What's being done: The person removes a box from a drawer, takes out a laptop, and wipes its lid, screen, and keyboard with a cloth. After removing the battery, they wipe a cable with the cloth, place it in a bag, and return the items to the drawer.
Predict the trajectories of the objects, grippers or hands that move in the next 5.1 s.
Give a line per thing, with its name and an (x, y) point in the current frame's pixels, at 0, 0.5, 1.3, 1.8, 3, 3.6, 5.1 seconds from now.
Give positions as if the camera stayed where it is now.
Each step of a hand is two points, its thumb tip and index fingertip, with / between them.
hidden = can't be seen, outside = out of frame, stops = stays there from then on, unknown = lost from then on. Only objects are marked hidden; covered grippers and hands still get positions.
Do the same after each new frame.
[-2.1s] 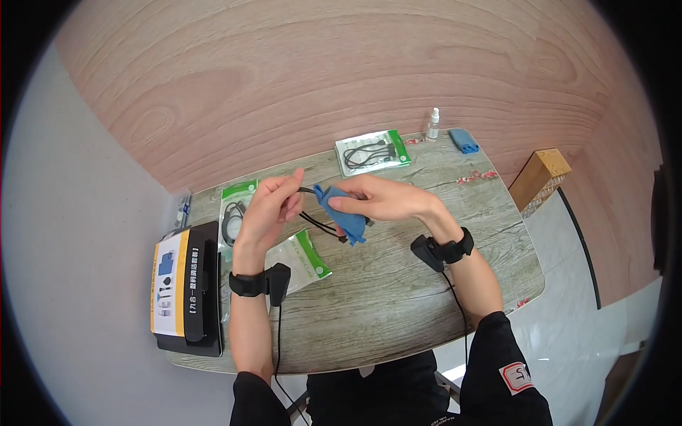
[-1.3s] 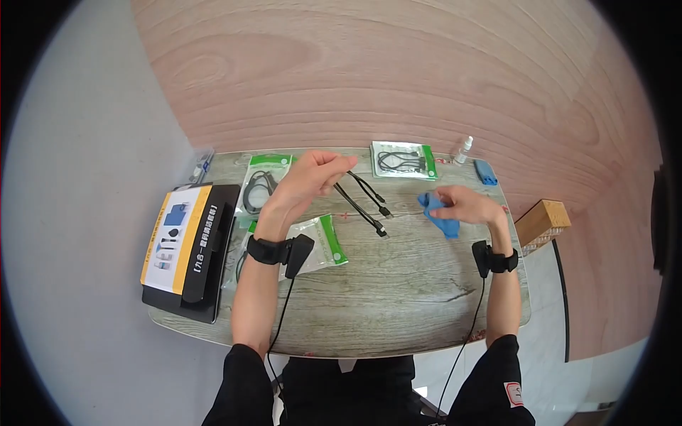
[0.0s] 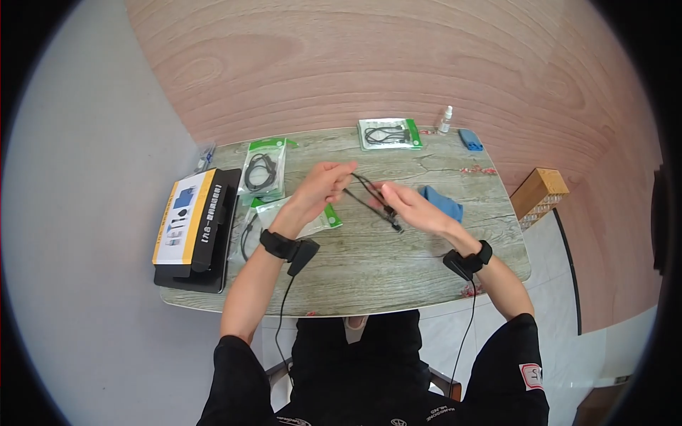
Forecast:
blue cleaning cloth: (444, 203) (444, 203) (444, 203) (444, 203) (444, 203) (444, 203) (399, 227)
short black cables: (368, 196) (360, 194) (356, 215) (356, 214) (383, 131) stops
clear bag with green top: (319, 218) (312, 211) (342, 217) (345, 213) (388, 131) stops
left hand: (353, 162)/(333, 181) (326, 222)/(306, 180) (362, 236)/(348, 188) (363, 230)/(340, 185) (370, 209)/(349, 171) (367, 226)/(355, 190) (383, 199)/(389, 196)
right hand: (383, 190)/(373, 192) (380, 192)/(379, 204) (357, 191)/(364, 201) (380, 181)/(375, 186) (414, 127)/(411, 128) (406, 130)/(418, 122) (404, 210)/(394, 211)

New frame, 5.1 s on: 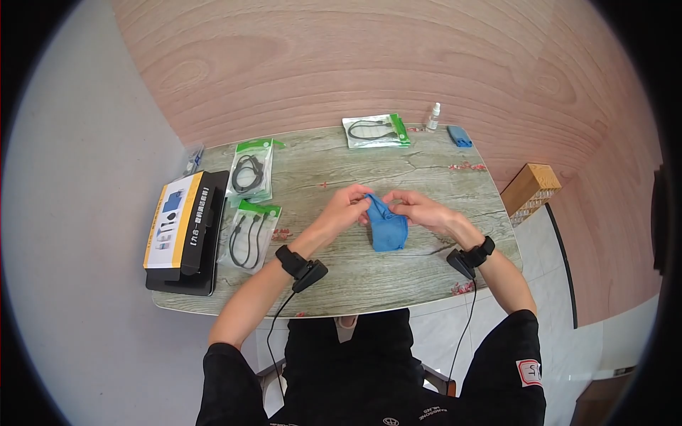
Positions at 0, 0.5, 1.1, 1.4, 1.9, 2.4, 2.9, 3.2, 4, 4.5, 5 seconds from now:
blue cleaning cloth: (387, 226) (381, 233) (384, 224) (380, 228) (379, 242) (379, 234) (415, 203) (432, 187) stops
short black cables: (247, 240) (247, 240) (247, 240) (247, 240) (247, 240) (247, 240) (298, 237) (329, 235) (317, 211) (317, 199) (313, 202)
clear bag with green top: (249, 236) (249, 236) (249, 236) (249, 236) (249, 236) (249, 236) (270, 232) (317, 231) (321, 208) (322, 196) (317, 195)
left hand: (369, 198)/(376, 194) (378, 207)/(375, 204) (378, 197)/(376, 193) (374, 203)/(370, 197) (370, 258)/(366, 248) (307, 223)/(293, 217) (291, 245)/(275, 224) (332, 255)/(321, 213) (303, 200)/(276, 169) (290, 182)/(290, 202) (284, 179)/(279, 202)
right hand: (391, 208)/(381, 209) (384, 207)/(375, 211) (388, 202)/(383, 202) (391, 206)/(390, 196) (389, 253)/(392, 241) (380, 247)/(388, 233) (411, 193)/(415, 181) (345, 219)/(345, 214) (354, 196)/(355, 207) (359, 191)/(347, 194) (351, 201)/(338, 198)

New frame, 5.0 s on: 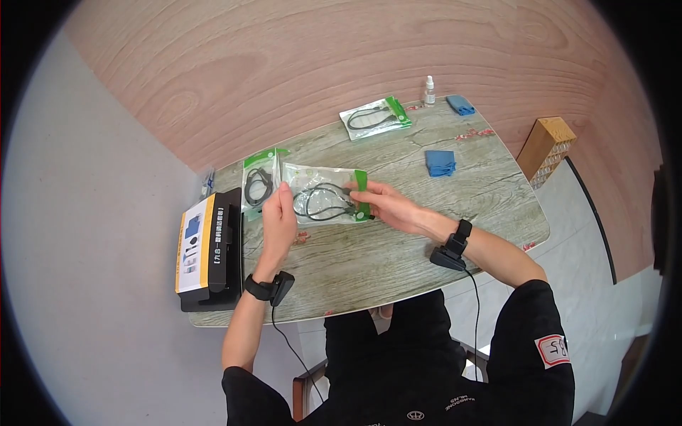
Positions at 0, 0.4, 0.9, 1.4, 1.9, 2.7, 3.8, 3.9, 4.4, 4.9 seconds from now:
blue cleaning cloth: (440, 162) (440, 162) (440, 162) (440, 162) (440, 162) (433, 168) (357, 164) (362, 166) (378, 167) (372, 173)
short black cables: (323, 201) (322, 207) (335, 199) (376, 193) (362, 189) (359, 172) (361, 193) (353, 187) (332, 167) (352, 190)
clear bag with green top: (324, 194) (322, 197) (318, 195) (297, 230) (310, 229) stops
left hand: (285, 185)/(286, 208) (281, 183)/(285, 208) (274, 186)/(293, 191) (254, 218)/(248, 216) (334, 176)/(348, 187) (348, 145)/(349, 164) (343, 154)/(353, 158) (342, 151)/(350, 159) (314, 136)/(305, 150) (345, 154)/(337, 173)
right hand: (355, 193)/(343, 193) (348, 211)/(346, 218) (352, 198)/(355, 207) (388, 184)/(392, 196) (377, 182)/(382, 201) (435, 168)/(437, 161) (346, 147)/(357, 160) (345, 146)/(354, 161) (357, 145)/(365, 162) (351, 147)/(365, 163)

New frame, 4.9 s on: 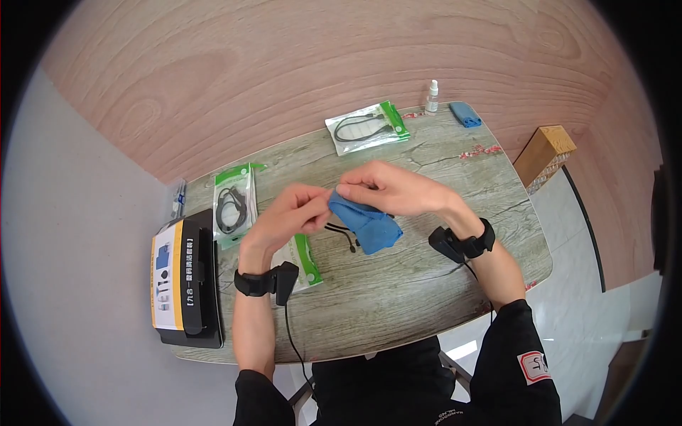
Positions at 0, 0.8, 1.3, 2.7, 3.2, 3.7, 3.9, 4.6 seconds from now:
blue cleaning cloth: (367, 223) (379, 217) (376, 216) (381, 200) (359, 156) (321, 160) (317, 154) (325, 169)
short black cables: (339, 229) (320, 204) (313, 200) (315, 191) (318, 175) (330, 178) (321, 158) (311, 191)
left hand: (332, 195)/(321, 221) (299, 176)/(281, 203) (284, 166)/(281, 193) (281, 163)/(276, 192) (295, 157)/(306, 181) (327, 167)/(339, 192) (328, 166)/(337, 187) (311, 158)/(318, 169)
right hand: (340, 192)/(358, 208) (348, 181)/(357, 198) (346, 182)/(356, 191) (360, 161)/(363, 182) (374, 131)/(369, 152) (348, 153)/(330, 165) (340, 163)/(324, 174) (338, 159)/(315, 175)

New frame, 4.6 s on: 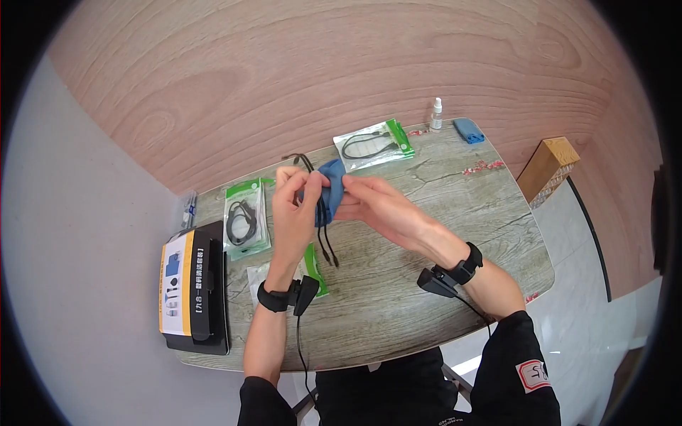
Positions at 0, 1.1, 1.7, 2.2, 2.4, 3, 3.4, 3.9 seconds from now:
blue cleaning cloth: (330, 190) (348, 237) (372, 220) (422, 193) (434, 201) stops
short black cables: (319, 207) (304, 200) (292, 196) (304, 185) (310, 193) (323, 202) (326, 198) (337, 225)
left hand: (319, 176)/(325, 186) (286, 174)/(294, 184) (263, 168)/(268, 185) (275, 171)/(267, 200) (288, 176)/(274, 201) (297, 172)/(288, 201) (305, 181)/(314, 196) (320, 253)/(294, 228)
right hand: (345, 177)/(323, 192) (334, 226)/(349, 231) (347, 208)/(356, 219) (414, 193)/(420, 187) (400, 183)/(404, 174) (338, 201)/(335, 220) (341, 203)/(350, 222) (353, 210)/(361, 215)

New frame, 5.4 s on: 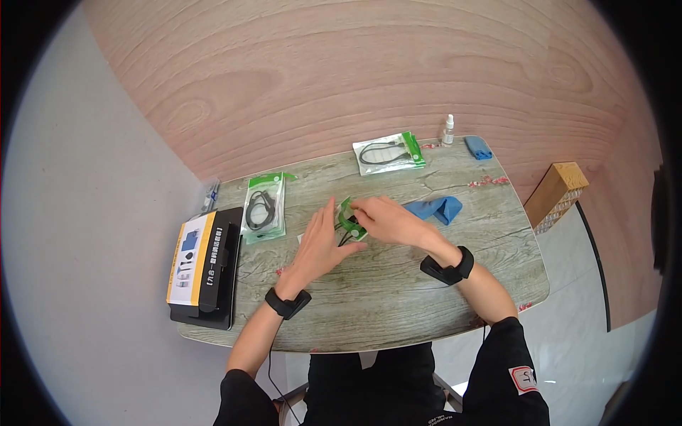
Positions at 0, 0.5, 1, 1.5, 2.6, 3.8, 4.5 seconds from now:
short black cables: (347, 228) (341, 224) (354, 184) (381, 149) stops
clear bag with green top: (337, 226) (338, 217) (353, 180) (385, 148) stops
green-topped bag with coiled black cable: (262, 206) (262, 206) (262, 206) (262, 206) (263, 206) (350, 235) (336, 234)
left hand: (363, 247)/(330, 197) (359, 237)/(330, 187) (362, 211)/(326, 164) (282, 185)/(251, 176) (282, 200)/(246, 192) (351, 259)/(344, 210) (302, 216)/(305, 239)
right hand: (358, 213)/(354, 211) (363, 195)/(360, 196) (378, 174)/(378, 179) (409, 139)/(410, 144) (397, 152)/(409, 147) (366, 222)/(379, 223) (376, 222)/(371, 225)

